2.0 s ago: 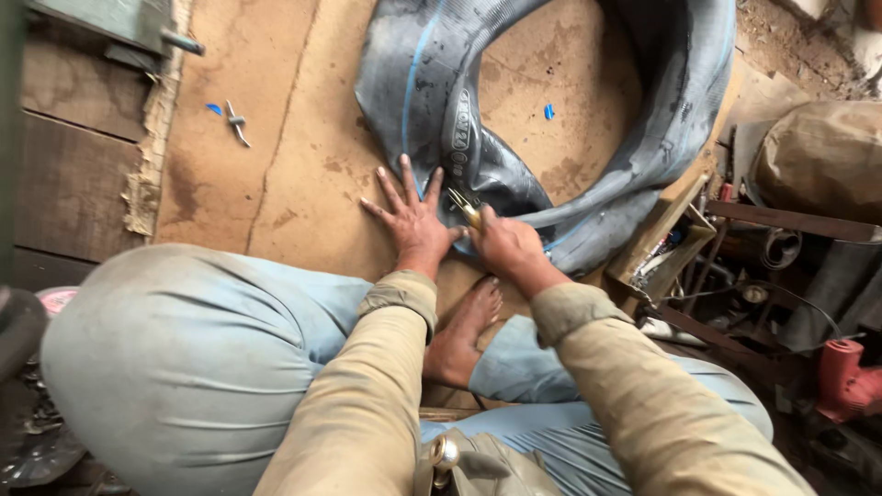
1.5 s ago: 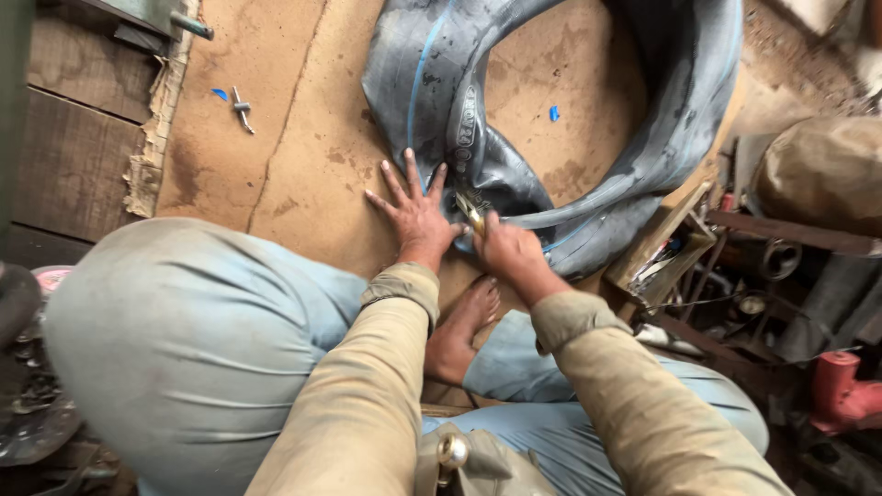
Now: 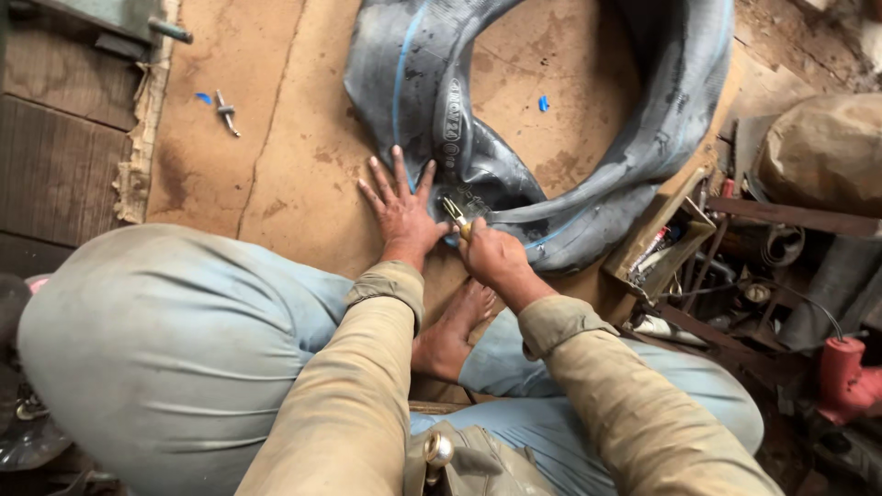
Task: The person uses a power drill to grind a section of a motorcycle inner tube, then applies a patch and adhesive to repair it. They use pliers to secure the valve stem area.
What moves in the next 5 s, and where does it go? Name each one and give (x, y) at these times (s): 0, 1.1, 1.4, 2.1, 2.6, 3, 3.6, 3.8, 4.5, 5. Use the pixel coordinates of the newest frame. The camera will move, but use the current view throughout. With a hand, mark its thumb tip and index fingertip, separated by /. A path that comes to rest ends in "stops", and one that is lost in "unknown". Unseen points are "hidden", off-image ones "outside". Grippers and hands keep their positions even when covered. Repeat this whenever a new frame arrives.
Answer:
yellow-handled pliers: (462, 225) (455, 224) (456, 221) (464, 238) (458, 219) (458, 239) (463, 221) (458, 247) (661, 272) (661, 272)
right hand: (456, 239)/(473, 233) (457, 237)/(475, 233) (456, 238)/(474, 229) (454, 244)/(475, 233) (451, 230)/(463, 242) (450, 233)/(458, 242) (450, 230)/(461, 235) (450, 245)/(462, 268) (709, 271)/(735, 284) (728, 242)/(729, 250)

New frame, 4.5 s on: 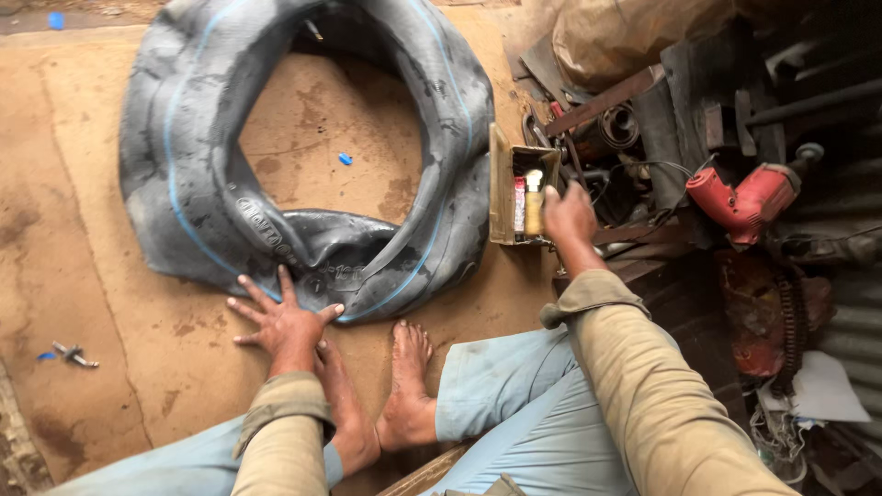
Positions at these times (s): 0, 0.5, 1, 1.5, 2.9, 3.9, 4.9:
metal tire lever: hidden hidden hidden (561, 99) (374, 255) (385, 278) (386, 271)
left hand: (344, 310)/(281, 265) (343, 311)/(276, 271) (354, 313)/(285, 277) (348, 314)/(282, 274) (345, 284)/(283, 263) (353, 289)/(286, 263) (350, 290)/(281, 264)
right hand: (547, 181)/(573, 174) (544, 149)/(552, 152) (538, 118)/(545, 120) (551, 102)/(563, 102) (336, 266)/(328, 266) (338, 277)/(332, 277) (334, 279)/(329, 281)

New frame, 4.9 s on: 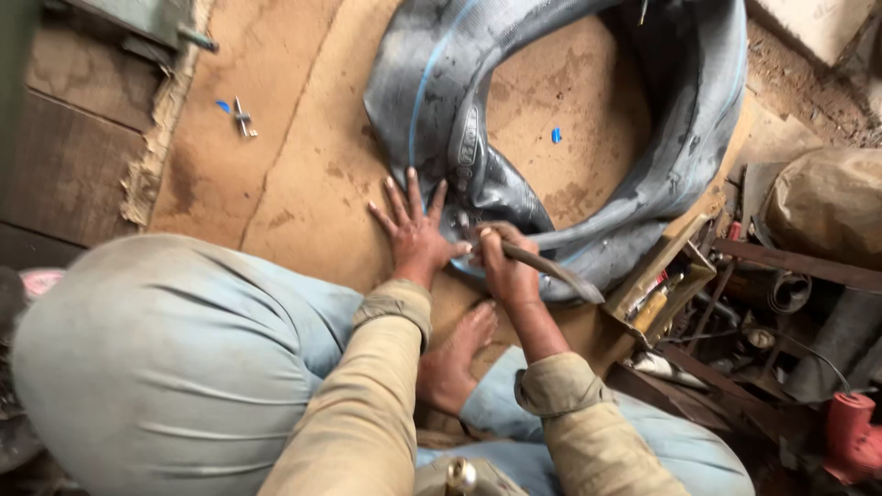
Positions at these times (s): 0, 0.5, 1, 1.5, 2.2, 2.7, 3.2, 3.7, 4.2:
metal tire lever: (531, 259) (524, 266) (535, 262) (538, 250) (668, 258) (783, 319) hidden hidden hidden
small metal valve tool: (243, 117) (243, 117) (243, 117) (243, 117) (243, 117) (243, 117) (243, 117) (243, 117) (252, 100)
left hand: (471, 238)/(443, 168) (468, 240)/(441, 168) (468, 241)/(437, 169) (477, 240)/(450, 171) (470, 237)/(451, 161) (462, 221)/(458, 165) (423, 173)/(402, 151) (292, 89)/(254, 74) (229, 75)/(239, 78)
right hand: (486, 225)/(477, 220) (492, 221)/(482, 219) (488, 217)/(479, 208) (494, 213)/(483, 211) (608, 244)/(597, 258) (749, 315)/(756, 332) (682, 256)/(688, 257) (588, 281)/(590, 260) (562, 246)/(565, 231)

